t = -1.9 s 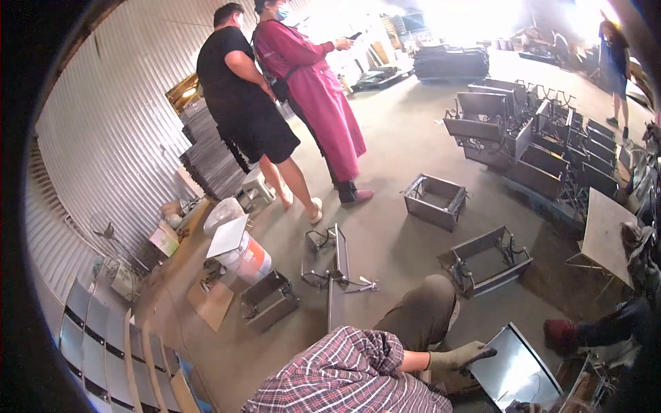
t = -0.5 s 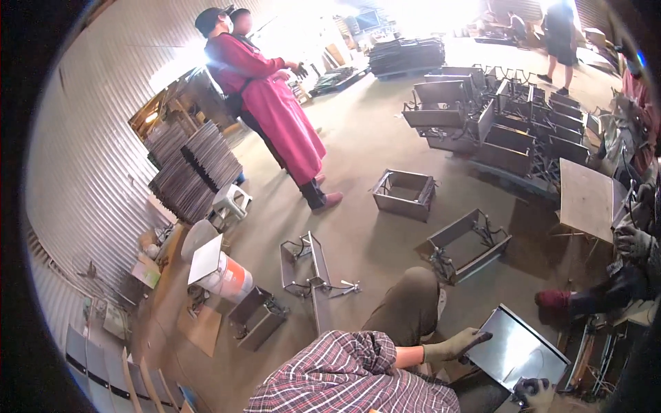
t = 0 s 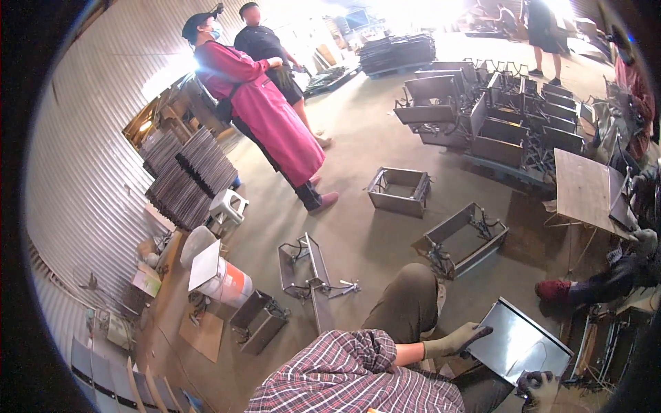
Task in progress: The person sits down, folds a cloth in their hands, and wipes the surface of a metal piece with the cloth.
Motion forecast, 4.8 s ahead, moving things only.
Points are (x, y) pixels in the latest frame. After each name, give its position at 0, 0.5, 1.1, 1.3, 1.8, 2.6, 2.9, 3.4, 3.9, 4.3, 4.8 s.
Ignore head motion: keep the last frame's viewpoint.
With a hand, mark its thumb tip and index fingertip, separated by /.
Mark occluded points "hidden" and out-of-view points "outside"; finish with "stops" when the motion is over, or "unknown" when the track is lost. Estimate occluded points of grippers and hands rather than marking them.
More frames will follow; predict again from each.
shiny metal shelf piece: (518, 345) (520, 346) (517, 348) (519, 348) (524, 348) (530, 336) (526, 331) (531, 328) (526, 327) (501, 311) (504, 314)
small folded cloth: (522, 385) (522, 387) (519, 388) (522, 387) (525, 388) (533, 373) (537, 373) (525, 347) (535, 350) (511, 332) (513, 335)
left hand: (489, 326)/(488, 337) (490, 328)/(489, 337) (491, 329)/(489, 341) (488, 331)/(489, 339) (492, 332)/(491, 340) (500, 314)/(497, 323) (496, 309)/(495, 318) (501, 304)/(498, 314) (496, 314)/(495, 311) (483, 294)/(483, 298) (486, 293)/(484, 301)
right hand: (521, 392)/(522, 376) (524, 392)/(523, 378) (522, 393)/(521, 379) (526, 393)/(524, 378) (530, 395)/(527, 382) (534, 384)/(528, 376) (539, 379)/(534, 372) (528, 358)/(521, 352) (532, 355)/(531, 344) (507, 341)/(506, 330) (511, 343)/(511, 332)

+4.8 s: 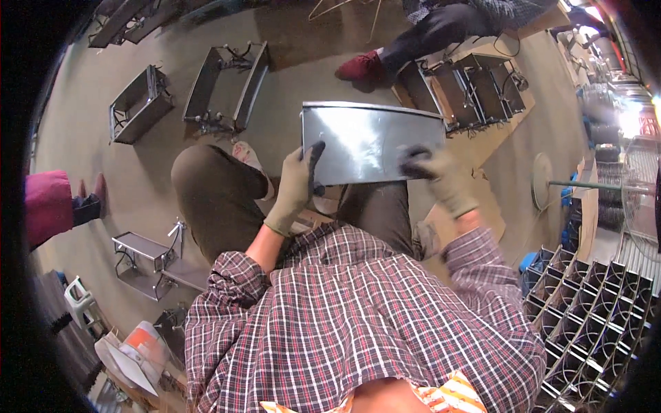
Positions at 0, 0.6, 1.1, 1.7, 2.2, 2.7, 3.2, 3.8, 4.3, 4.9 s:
shiny metal shelf piece: (370, 145) (427, 154) (424, 147) (401, 172) (363, 160) (367, 153) (370, 157) (372, 174) (376, 132) (363, 142)
small folded cloth: (408, 161) (449, 185) (446, 177) (435, 191) (378, 171) (361, 164) (419, 151) (417, 159) (378, 140) (388, 149)
left hand: (316, 141)/(321, 152) (350, 155)/(351, 164) (355, 151)/(353, 162) (339, 186)/(341, 181) (316, 164)/(322, 168) (321, 160)/(327, 165) (323, 165)/(328, 168) (328, 173)/(332, 169) (312, 138)/(321, 153) (308, 155)/(316, 162)
right hand: (415, 172)/(403, 160) (464, 195)/(454, 188) (457, 191)/(440, 184) (436, 198)/(422, 183) (399, 165)/(388, 147) (386, 158)/(378, 147) (416, 150)/(408, 138) (422, 155)/(417, 147) (408, 136)/(403, 130) (406, 146)/(396, 138)

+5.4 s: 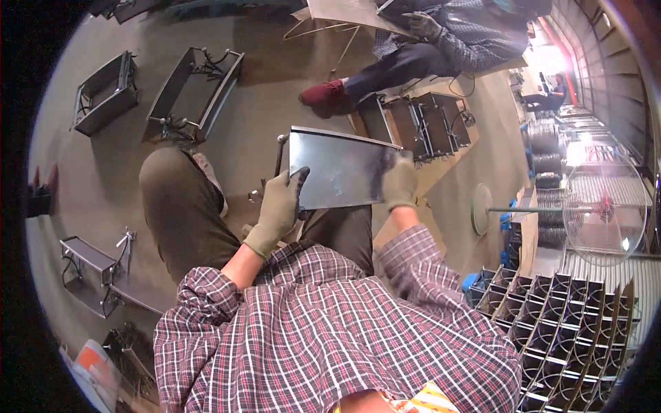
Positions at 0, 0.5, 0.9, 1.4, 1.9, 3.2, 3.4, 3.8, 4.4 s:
small folded cloth: (388, 165) (321, 185) (385, 159) (335, 185) (369, 169) (374, 191) (347, 192) (368, 185) (350, 177)
left hand: (301, 172)/(301, 179) (293, 168)/(295, 171) (302, 167)/(307, 176) (298, 176)/(298, 186) (300, 172)/(303, 180) (301, 165)/(304, 172) (302, 167)/(305, 173) (301, 165)/(303, 173) (311, 162)/(313, 169)
right hand: (381, 170)/(375, 156) (352, 180)/(339, 167) (382, 163)/(377, 152) (354, 180)/(348, 170) (381, 173)/(368, 159) (377, 197)/(364, 196) (368, 198)/(351, 199) (372, 193)/(366, 187) (371, 171)/(360, 163)

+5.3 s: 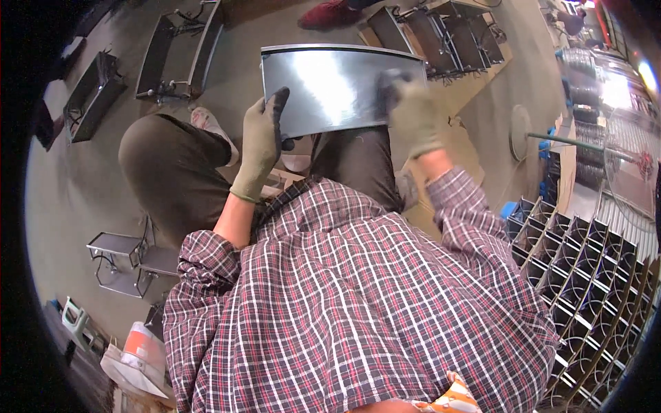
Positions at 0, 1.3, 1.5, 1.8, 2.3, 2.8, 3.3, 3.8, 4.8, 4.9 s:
shiny metal shelf piece: (343, 90) (348, 70) (311, 53) (388, 105) (372, 94) (367, 97) stops
small folded cloth: (385, 93) (480, 63) (469, 59) (470, 126) (467, 116) (462, 117) (457, 116) stops
left hand: (283, 90)/(293, 96) (250, 114)/(250, 94) (209, 101)/(213, 87) (283, 97)/(283, 96) (272, 98)/(275, 96) (272, 101)/(273, 98) (274, 102)/(275, 99) stops
right hand: (401, 93)/(389, 80) (486, 81)/(482, 60) (474, 99)/(476, 73) (480, 134)/(480, 117) (467, 129)/(469, 114) (466, 131)/(466, 114) (463, 131)/(464, 114) (460, 130)/(461, 114) stops

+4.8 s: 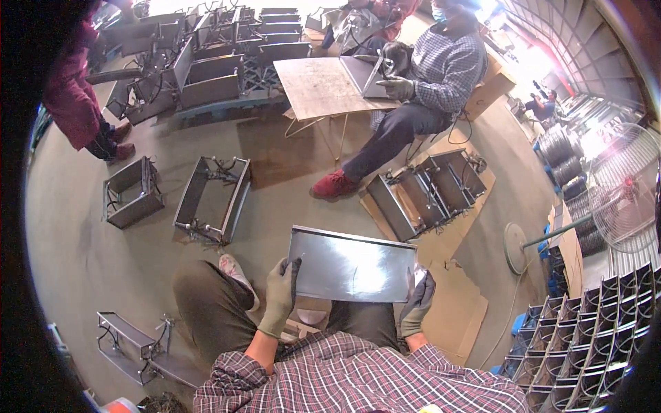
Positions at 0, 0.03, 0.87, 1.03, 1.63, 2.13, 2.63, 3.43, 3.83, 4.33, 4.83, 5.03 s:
shiny metal shelf piece: (352, 266) (352, 267) (353, 267) (353, 268) (334, 282) (337, 280) (336, 278) (331, 284) stops
small folded cloth: (419, 275) (419, 275) (421, 275) (419, 277) (363, 301) (345, 300) (356, 297) (366, 297) stops
left hand: (294, 264)/(296, 261) (294, 264)/(296, 262) (298, 265)/(298, 264) (300, 268)/(300, 263) (296, 276)/(297, 275) (292, 273)/(295, 271) (293, 273)/(297, 271) (285, 278)/(288, 275) (278, 278)/(282, 280) (276, 283)/(279, 283) stops
right hand: (422, 283)/(423, 272) (422, 283)/(424, 273) (422, 285)/(425, 275) (421, 284)/(424, 272) (378, 309)/(367, 303) (362, 306)/(350, 304) (370, 302)/(358, 302) (376, 309)/(371, 301) (380, 310)/(373, 302) (376, 313)/(370, 305) stops

